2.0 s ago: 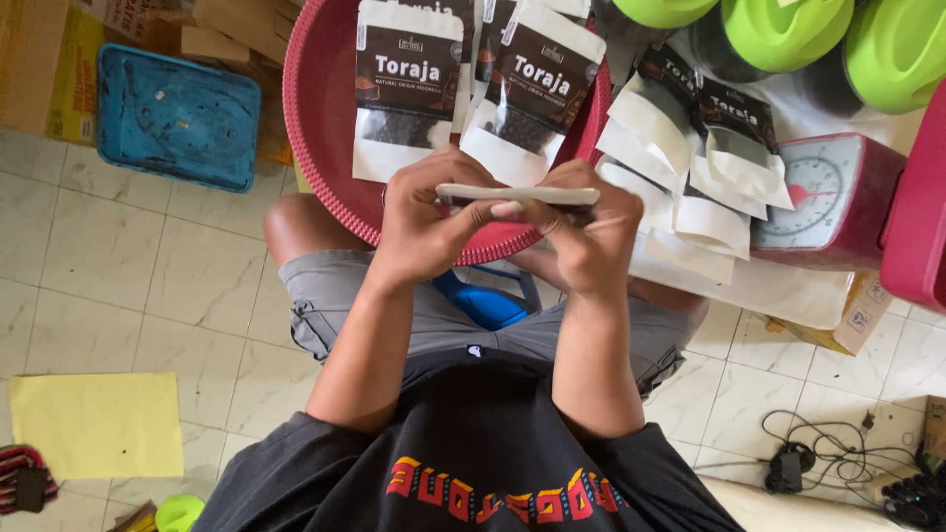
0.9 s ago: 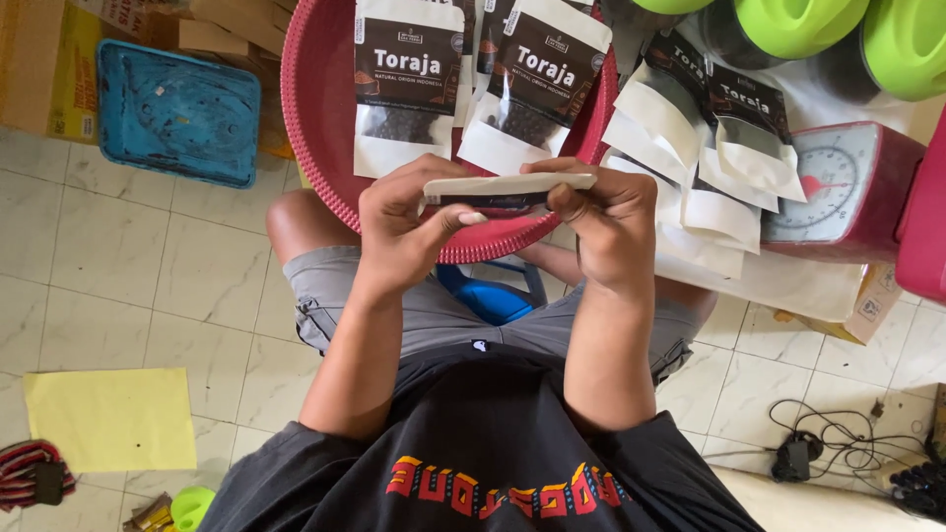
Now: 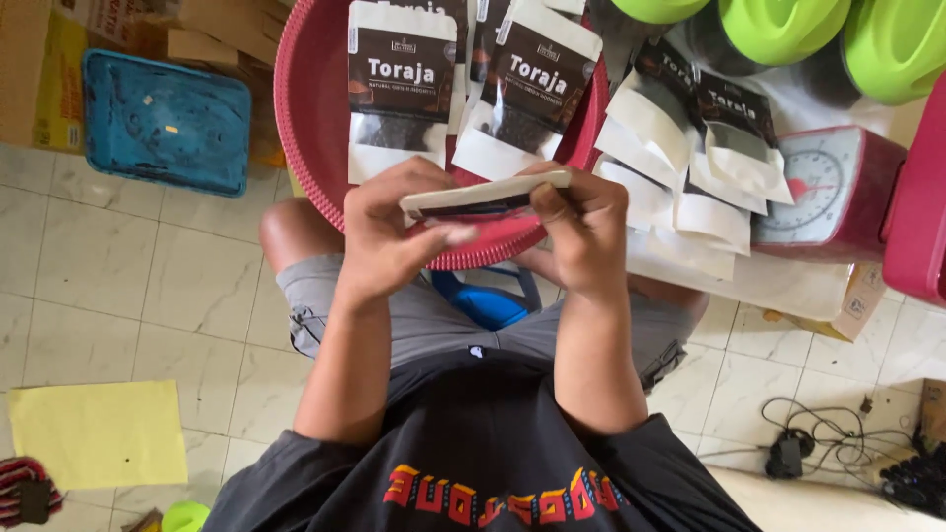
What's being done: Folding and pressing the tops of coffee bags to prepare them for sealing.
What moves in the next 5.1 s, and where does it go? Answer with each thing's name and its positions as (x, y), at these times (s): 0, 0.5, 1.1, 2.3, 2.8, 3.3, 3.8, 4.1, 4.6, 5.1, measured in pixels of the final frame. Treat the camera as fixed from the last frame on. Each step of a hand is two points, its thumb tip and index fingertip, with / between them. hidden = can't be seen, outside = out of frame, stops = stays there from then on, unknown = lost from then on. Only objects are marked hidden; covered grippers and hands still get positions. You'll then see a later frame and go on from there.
black and white Toraja coffee pouch: (485, 204) (471, 199) (394, 148) (413, 79) stops
black and white Toraja coffee pouch: (735, 133) (735, 133) (735, 133) (735, 133) (735, 133) (643, 183) (515, 162) (506, 177) (510, 163) (525, 196)
left hand: (477, 232)/(464, 206) (467, 196)/(451, 204) (354, 125)/(285, 68) (476, 152)/(445, 105) (669, 230)/(669, 201) (620, 156)/(614, 185) (550, 181)/(535, 170) (520, 186)/(517, 178) (508, 167)/(501, 153) (528, 197)/(520, 185)
right hand: (541, 186)/(523, 186) (544, 186)/(535, 189) (449, 175)/(452, 169) (679, 200)/(680, 184) (731, 201)/(757, 183) (672, 259)/(653, 256) (600, 232)/(593, 214) (545, 188)/(587, 138) (543, 164)/(550, 151) (547, 193)/(548, 189)

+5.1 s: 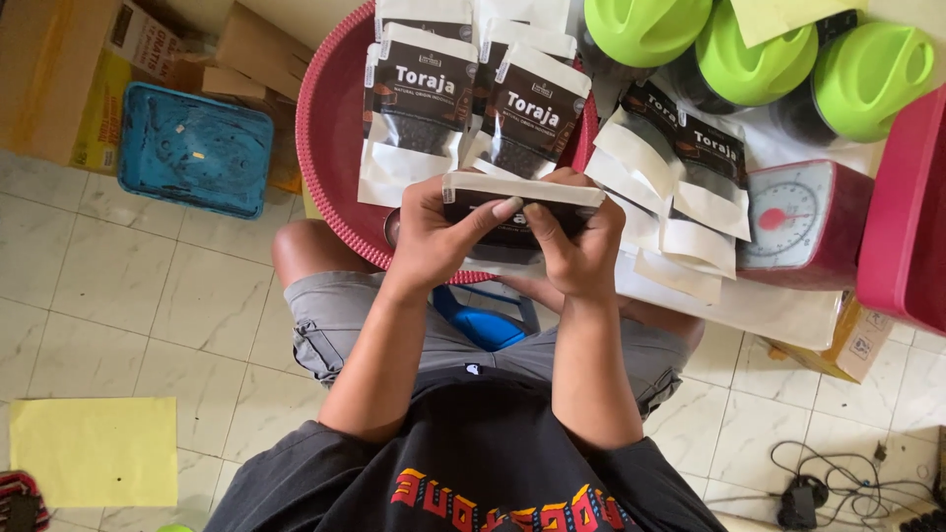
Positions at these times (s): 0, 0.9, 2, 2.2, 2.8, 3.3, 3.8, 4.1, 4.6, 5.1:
black and white Toraja coffee pouch: (517, 211) (519, 227) (511, 225) (515, 220) (518, 224) (519, 223) (526, 219) (522, 220) (540, 220) (528, 228)
left hand: (514, 204)/(508, 194) (521, 213)/(518, 216) (516, 212)/(509, 213) (522, 212)/(514, 215) (523, 213)/(516, 215) (500, 199)/(496, 203) (501, 205)/(483, 207) (496, 201)/(482, 198) (502, 199)/(489, 204) (526, 220)/(517, 221)
right hand: (531, 200)/(533, 198) (535, 204)/(536, 214) (573, 206)/(573, 214) (574, 197)/(569, 207) (539, 206)/(547, 217) (547, 212)/(552, 216) (562, 203)/(570, 207) (571, 200)/(577, 208) (554, 215)/(561, 210) (523, 217)/(537, 220)

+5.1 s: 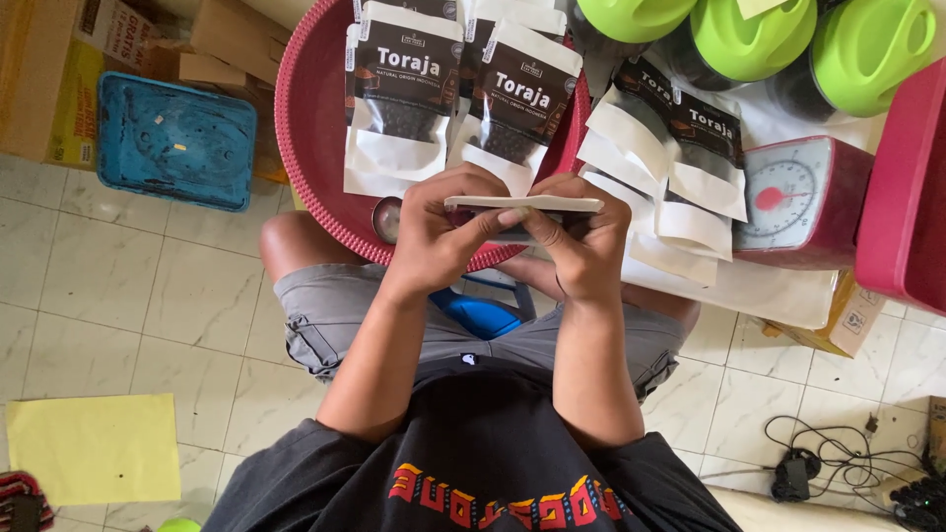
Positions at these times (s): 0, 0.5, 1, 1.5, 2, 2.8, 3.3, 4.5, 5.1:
left hand: (517, 211)/(508, 212) (514, 207)/(507, 210) (499, 201)/(484, 195) (488, 190)/(478, 195) (490, 202)/(478, 201) (508, 217)/(499, 218) (517, 217)/(510, 213) (496, 199)/(481, 191) (469, 179)/(459, 182)
right hand: (514, 208)/(529, 210) (529, 208)/(541, 210) (575, 194)/(580, 196) (575, 191)/(576, 195) (581, 190)/(577, 192) (512, 220)/(531, 213) (518, 204)/(524, 211) (565, 199)/(576, 201) (583, 187)/(584, 189)

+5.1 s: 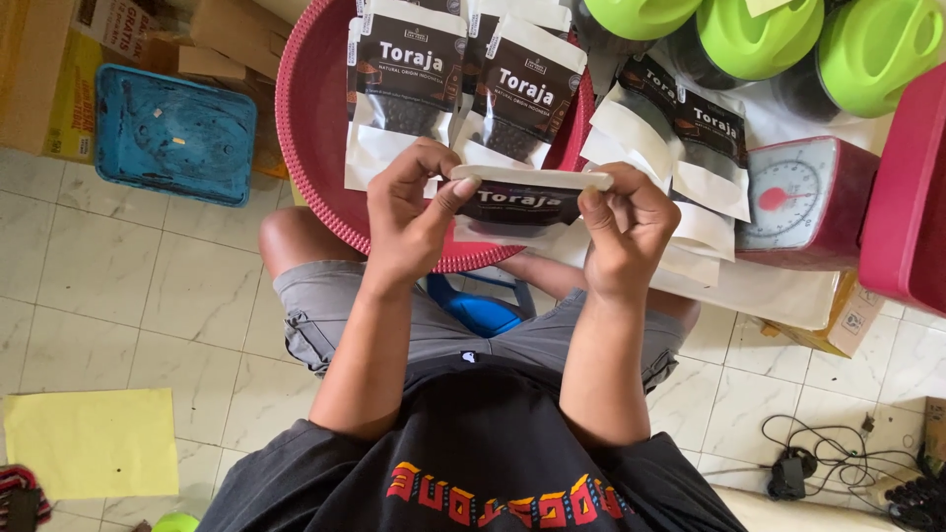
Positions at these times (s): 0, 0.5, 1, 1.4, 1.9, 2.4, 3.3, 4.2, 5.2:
black and white Toraja coffee pouch: (525, 199) (522, 206) (522, 220) (516, 221) (507, 214) (522, 202) (537, 215) (529, 208) (533, 215)
left hand: (473, 177)/(463, 179) (505, 198)/(495, 197) (524, 218)/(512, 204) (519, 215)/(512, 213) (512, 205)/(508, 205) (489, 182)/(479, 186) (500, 198)/(491, 195) (502, 202)/(487, 201) (490, 203)/(484, 203)
right hand: (588, 186)/(589, 188) (587, 191)/(582, 188) (541, 203)/(549, 212) (525, 212)/(540, 211) (545, 199)/(551, 205) (564, 194)/(573, 194) (552, 198)/(563, 202) (566, 190)/(566, 193) (591, 196)/(589, 199)

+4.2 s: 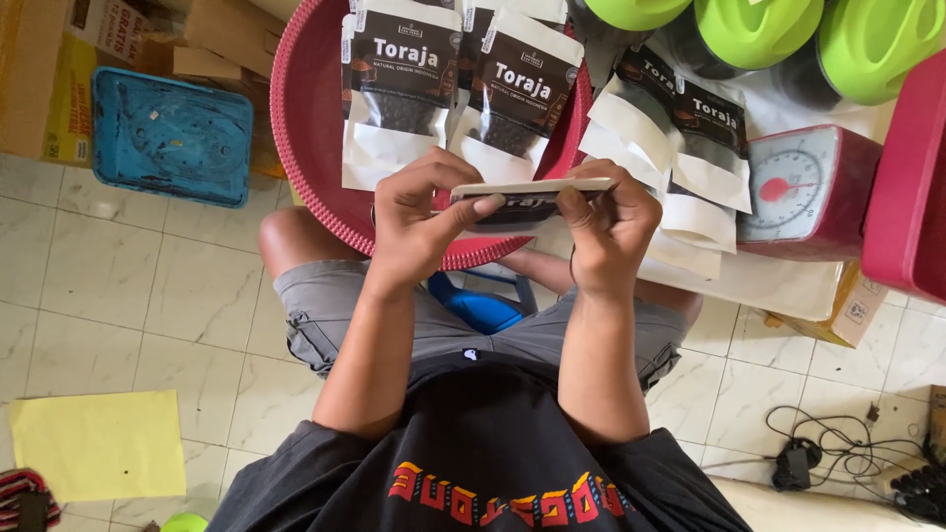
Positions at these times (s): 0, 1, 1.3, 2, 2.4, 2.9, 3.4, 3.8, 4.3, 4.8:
black and white Toraja coffee pouch: (526, 204) (530, 211) (538, 220) (520, 219) (510, 211) (522, 198) (533, 201) (535, 195) (513, 201) (518, 209)
left hand: (498, 199)/(483, 199) (486, 200)/(481, 201) (498, 204)/(491, 185) (522, 215)/(510, 206) (506, 195)/(497, 199) (493, 186)/(478, 189) (486, 186)/(483, 190) (485, 183)/(482, 183) (509, 186)/(500, 186) (512, 199)/(503, 200)
right hand: (563, 186)/(563, 188) (588, 191)/(586, 194) (552, 200)/(561, 208) (530, 201)/(534, 204) (547, 198)/(548, 202) (558, 193)/(567, 191) (584, 184)/(584, 186) (590, 177)/(589, 185) (544, 193)/(557, 181) (523, 199)/(529, 199)

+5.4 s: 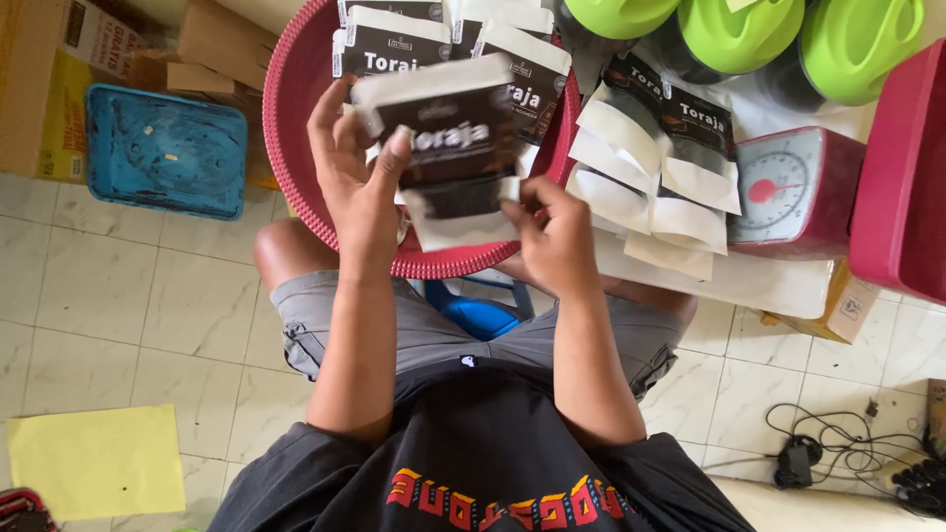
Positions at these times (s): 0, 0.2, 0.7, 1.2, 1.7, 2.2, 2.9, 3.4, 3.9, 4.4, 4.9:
black and white Toraja coffee pouch: (449, 152) (496, 107) (504, 100) (513, 96) stops
black and white Toraja coffee pouch: (698, 143) (698, 143) (698, 143) (698, 143) (708, 160) (516, 137) (497, 190) (504, 178) (505, 182) (511, 178) (509, 174)
left hand: (401, 138)/(346, 89) (418, 146)/(374, 101) (510, 209)/(510, 168) (553, 213)/(551, 177) (609, 214)/(609, 170) (483, 152)/(489, 133) (500, 215)/(483, 179) (507, 177)/(490, 155) (501, 170)/(493, 161) (507, 170)/(499, 160) (501, 162)/(489, 152)
right hand: (500, 204)/(506, 205) (530, 172)/(534, 175) (566, 171)/(576, 161) (675, 207)/(689, 178) (719, 236)/(714, 230) (518, 256)/(518, 258) (509, 201)/(517, 185) (527, 167)/(525, 163) (529, 169)/(531, 179) (537, 158)/(541, 170) (536, 159)/(534, 171)

